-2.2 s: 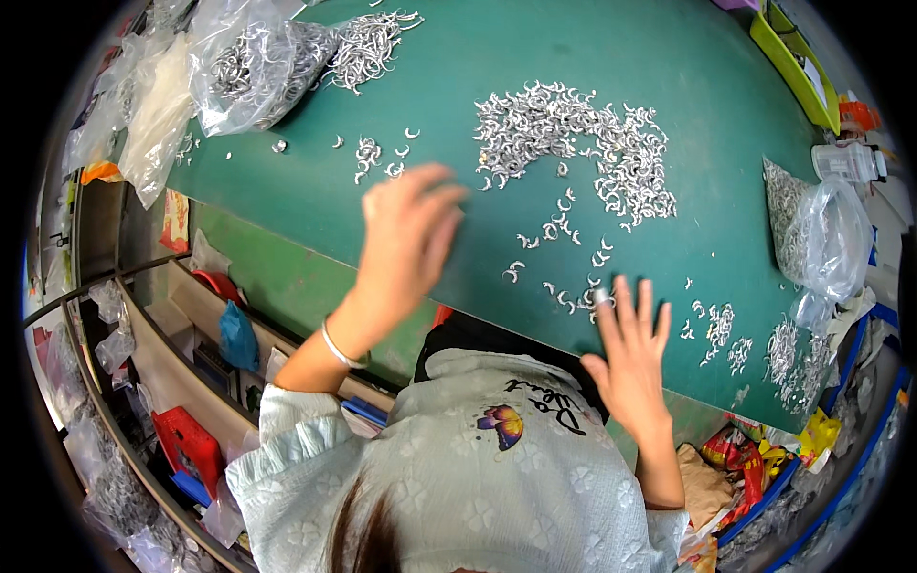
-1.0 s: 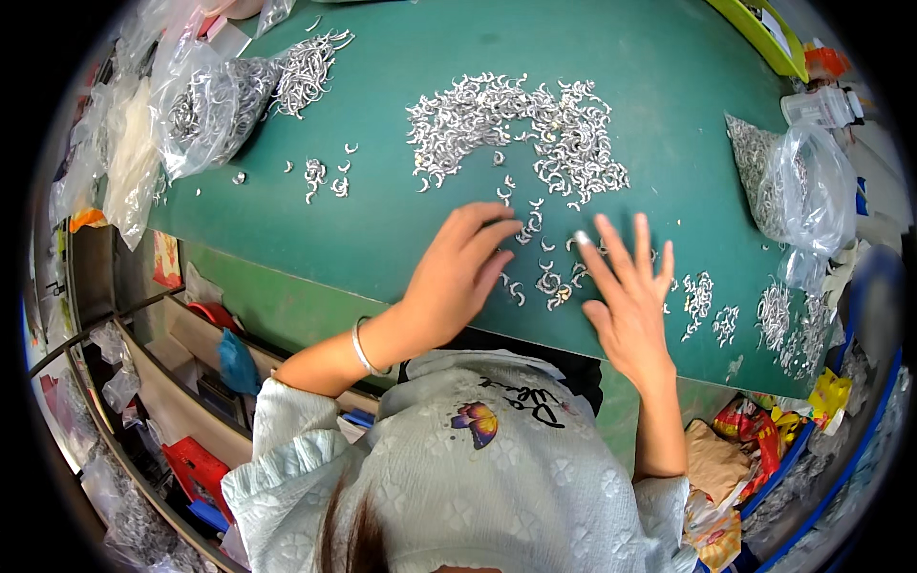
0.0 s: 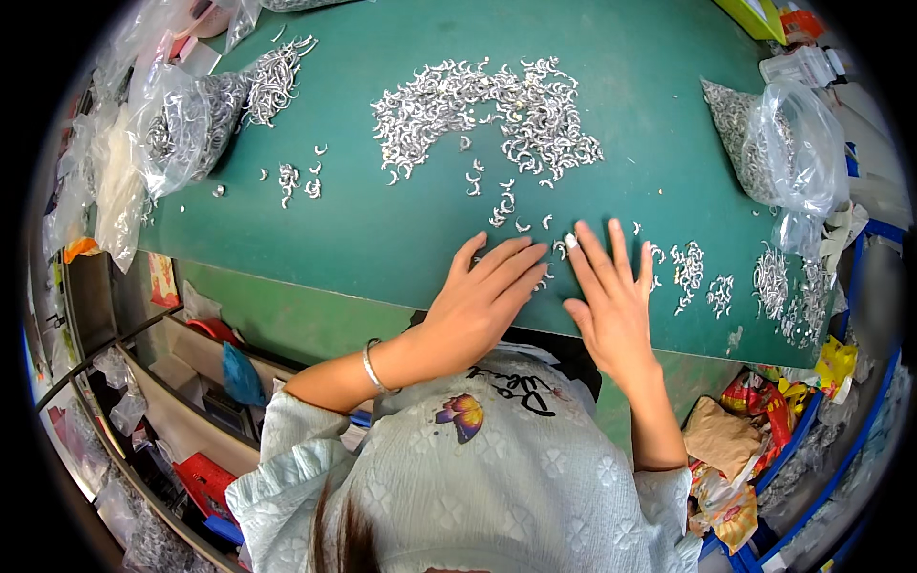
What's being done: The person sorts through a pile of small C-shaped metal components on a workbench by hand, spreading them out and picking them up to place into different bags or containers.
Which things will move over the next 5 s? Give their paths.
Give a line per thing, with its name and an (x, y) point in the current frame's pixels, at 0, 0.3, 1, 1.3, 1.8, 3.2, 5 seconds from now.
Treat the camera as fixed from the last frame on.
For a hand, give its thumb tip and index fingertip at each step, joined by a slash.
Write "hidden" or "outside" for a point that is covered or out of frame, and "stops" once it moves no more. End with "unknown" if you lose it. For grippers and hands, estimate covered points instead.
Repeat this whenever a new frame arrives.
small cluster of C-shaped metal pieces: (541, 274) (537, 275) (523, 281) stops
left hand: (518, 307)/(542, 274) (517, 307)/(538, 282) (514, 294)/(533, 261) (514, 308)/(539, 279) (479, 268)/(490, 230) (494, 241)/(512, 199) (445, 283)/(457, 261)
right hand: (566, 303)/(575, 248) (563, 322)/(570, 261) (557, 294)/(562, 230) (591, 284)/(609, 227) (534, 317)/(531, 248) (563, 283)/(578, 205) (516, 377)/(520, 293)

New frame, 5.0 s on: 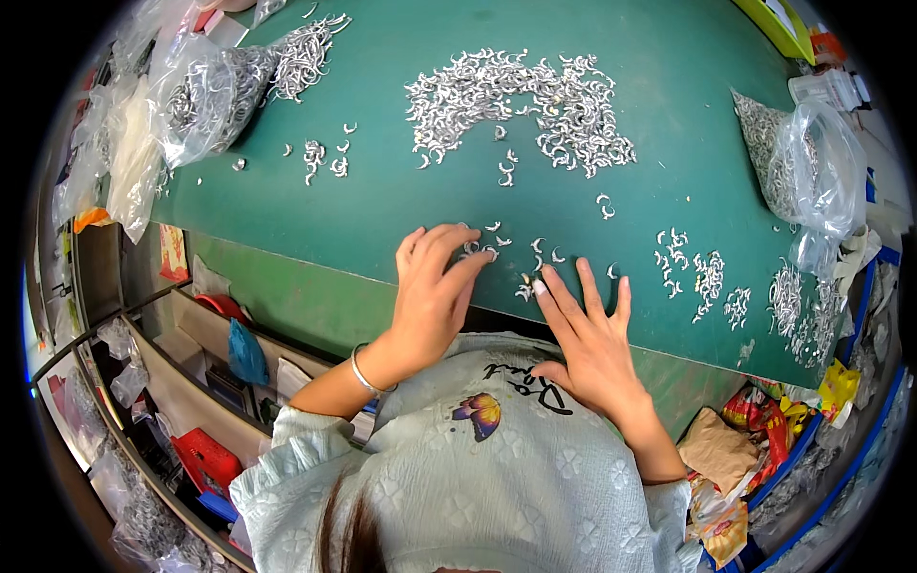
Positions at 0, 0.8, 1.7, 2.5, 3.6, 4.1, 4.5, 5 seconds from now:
small cluster of C-shaped metal pieces: (527, 268) (527, 268) (506, 263) (486, 245) (486, 248) (478, 249) (473, 248) (468, 243)
left hand: (470, 272)/(484, 251) (457, 267)/(462, 244) (546, 311)/(574, 281) (514, 306)/(545, 284) (433, 257)/(428, 232) (435, 268)/(426, 231) (437, 263)/(433, 227) (444, 253)/(433, 232)
right hand: (532, 372)/(543, 288) (518, 334)/(522, 258) (618, 318)/(639, 254) (568, 271)/(597, 199) (490, 305)/(496, 223) (503, 321)/(498, 240) (511, 320)/(520, 232) (489, 297)/(497, 227)

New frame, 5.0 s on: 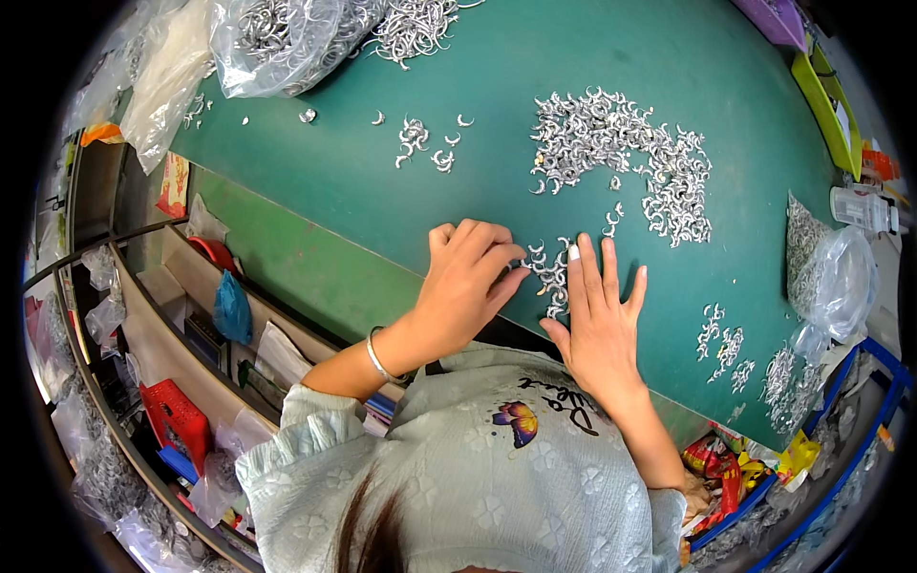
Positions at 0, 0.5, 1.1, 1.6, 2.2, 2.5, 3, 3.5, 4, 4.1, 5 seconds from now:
small cluster of C-shaped metal pieces: (552, 275) (486, 231) (418, 162) stops
single C-shaped metal piece: (513, 265) (436, 231) (459, 248) (535, 275) (498, 254) (498, 254) (498, 254) (498, 254) hidden hidden hidden
left hand: (519, 275)/(521, 256) (428, 238)/(419, 226) (459, 255)/(445, 244) (530, 283)/(528, 268) (447, 223)/(438, 197) (433, 228)/(428, 203) (443, 229)/(440, 213) (446, 236)/(449, 218) (474, 266)/(476, 248) (487, 273)/(490, 257) (492, 238)/(511, 215)
right hand: (543, 324)/(570, 261) (485, 275)/(503, 211) (533, 184)/(562, 120) (585, 248)/(592, 193) (562, 278)/(566, 219) (574, 300)/(576, 244) (577, 302)/(583, 245) (513, 311)/(515, 250) (499, 327)/(503, 255) (508, 339)/(512, 268) (650, 348)/(703, 310)

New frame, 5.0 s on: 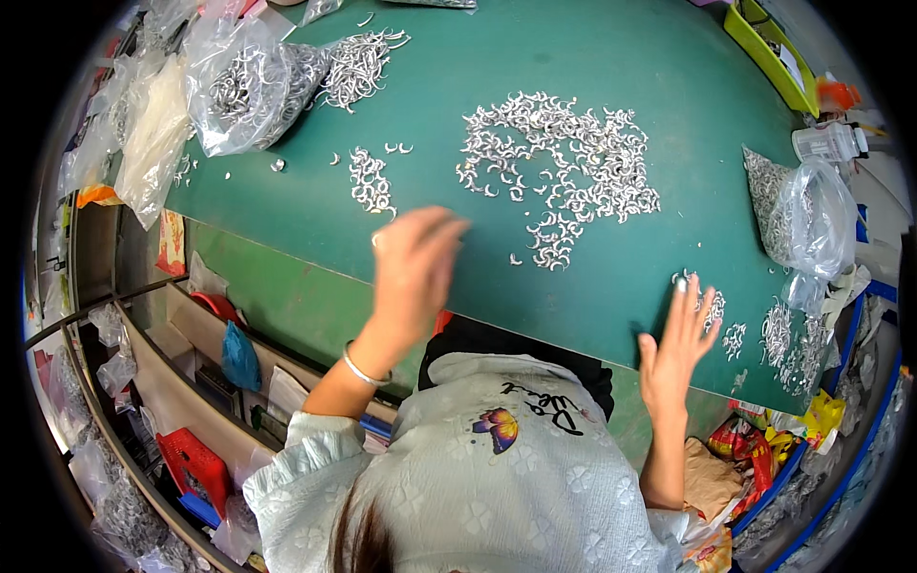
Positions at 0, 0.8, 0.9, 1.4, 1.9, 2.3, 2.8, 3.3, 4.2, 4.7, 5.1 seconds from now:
few C-shaped metal pieces: hidden hidden hidden hidden hidden (578, 309) (578, 309) (578, 309) (569, 315) (534, 355) (527, 349)
left hand: (449, 247)/(459, 223) (518, 315)/(535, 293) (526, 315)/(544, 293) (527, 317)/(546, 296) (544, 326)/(562, 302) (531, 323)/(545, 304) (535, 322)/(549, 305) (524, 325)/(533, 300) (552, 304)/(595, 335) (543, 316)/(577, 336) (538, 310)/(576, 331)
right hand: (628, 330)/(675, 282) (571, 358)/(597, 290) (563, 349)/(581, 282) (562, 379)/(580, 312) (561, 382)/(574, 315) (566, 389)/(584, 324) (573, 383)/(580, 333) (560, 360)/(573, 301) (574, 370)/(586, 310) (545, 375)/(541, 320) (559, 382)/(553, 325)

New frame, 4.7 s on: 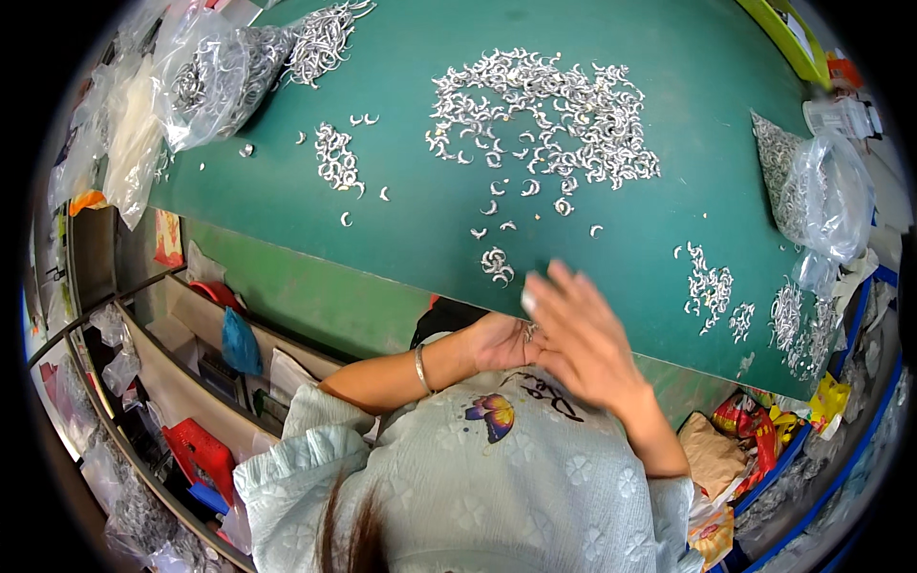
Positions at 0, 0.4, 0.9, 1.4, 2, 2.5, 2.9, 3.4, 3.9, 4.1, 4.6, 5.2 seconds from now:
handful of small C-shaped metal pieces: (709, 289) (709, 289) (709, 289) (709, 289) (709, 289) (709, 289) (709, 289) (709, 289) (709, 289) (711, 291) (702, 296) (711, 310)
few C-shaped metal pieces: (526, 334) (517, 328) (511, 326) (510, 326) (515, 327) (502, 337) (339, 188) hidden hidden hidden hidden hidden
left hand: (535, 292)/(572, 313) (529, 286)/(570, 308) (528, 298)/(551, 302) (531, 298)/(562, 305) (530, 295)/(560, 307) (516, 326)/(536, 327) (324, 165)/(351, 153) (597, 266)/(622, 264) (694, 248)/(707, 234) (683, 267)/(702, 232) (634, 398)/(636, 407) (650, 322)/(659, 355)
right hand: (534, 358)/(529, 298) (552, 363)/(544, 302) (513, 341)/(506, 277) (556, 347)/(568, 289) (561, 325)/(560, 270) (555, 352)/(570, 302) (562, 312)/(579, 258) (670, 320)/(690, 291) (736, 327)/(754, 303) (709, 302)/(733, 272) (700, 290)/(689, 247) (714, 296)/(698, 260)

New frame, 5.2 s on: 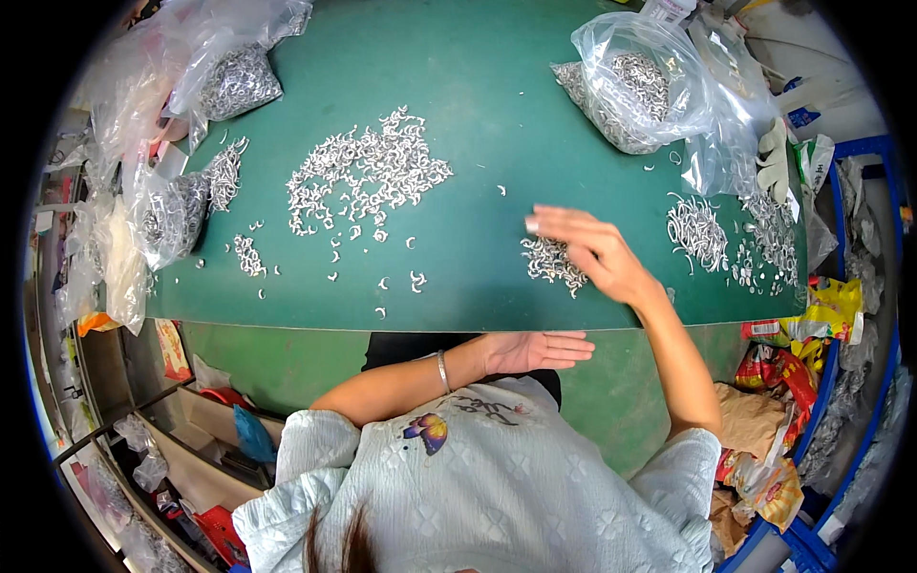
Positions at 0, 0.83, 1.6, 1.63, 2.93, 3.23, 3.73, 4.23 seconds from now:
handful of small C-shaped metal pieces: (553, 261) (545, 287) (528, 341) (529, 343) (529, 201) (623, 61) hidden hidden
left hand: (551, 305)/(583, 334) (550, 290)/(596, 316) (541, 304)/(576, 310) (542, 303)/(575, 309) (529, 167)/(558, 161) (614, 33)/(620, 37) (510, 175)/(525, 142) (402, 304)/(384, 276)
right hand: (563, 247)/(533, 223) (558, 331)/(532, 286) (546, 379)/(529, 333) (546, 379)/(530, 334) (592, 276)/(621, 246) (585, 279)/(614, 250) (593, 276)/(607, 250) (475, 298)/(483, 246)

